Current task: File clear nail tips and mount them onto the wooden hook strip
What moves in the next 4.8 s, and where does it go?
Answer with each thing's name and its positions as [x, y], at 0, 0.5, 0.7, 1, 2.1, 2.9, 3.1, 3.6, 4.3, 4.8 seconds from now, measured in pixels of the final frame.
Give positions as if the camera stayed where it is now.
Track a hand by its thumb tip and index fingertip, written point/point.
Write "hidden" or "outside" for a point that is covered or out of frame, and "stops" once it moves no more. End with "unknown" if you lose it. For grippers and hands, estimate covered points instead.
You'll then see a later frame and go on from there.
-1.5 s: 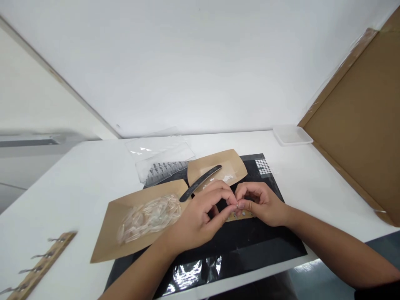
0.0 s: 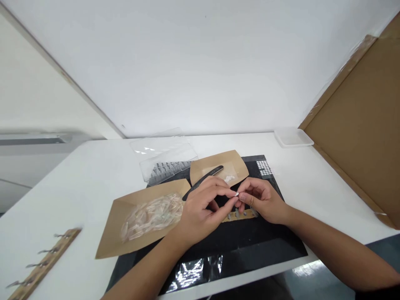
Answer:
small clear nail tip: [237, 194] hidden hidden hidden hidden hidden [239, 205] [239, 211] [239, 198] [238, 194]
left hand: [234, 198]/[237, 197] [234, 201]/[236, 203] [233, 203]/[235, 205] [235, 199]/[237, 196] [232, 208]/[239, 204] [234, 200]/[238, 199] [234, 202]/[240, 201] [241, 209]/[244, 207] [239, 199]/[239, 199] [237, 196]/[237, 195]
right hand: [238, 197]/[238, 198] [236, 204]/[235, 199] [235, 205]/[236, 201] [237, 197]/[235, 194] [238, 214]/[232, 200] [236, 208]/[230, 195] [237, 213]/[232, 196] [244, 195]/[239, 181] [243, 200]/[238, 193] [238, 198]/[235, 194]

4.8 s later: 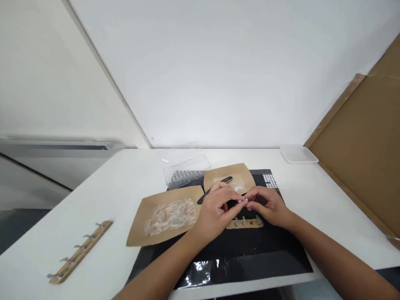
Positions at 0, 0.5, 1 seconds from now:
small clear nail tip: [246, 200] [249, 197] [223, 195]
small metal nail holder peg: hidden [250, 195] [16, 227]
left hand: [245, 201]/[245, 201] [245, 201]/[240, 182] [235, 191]/[231, 180]

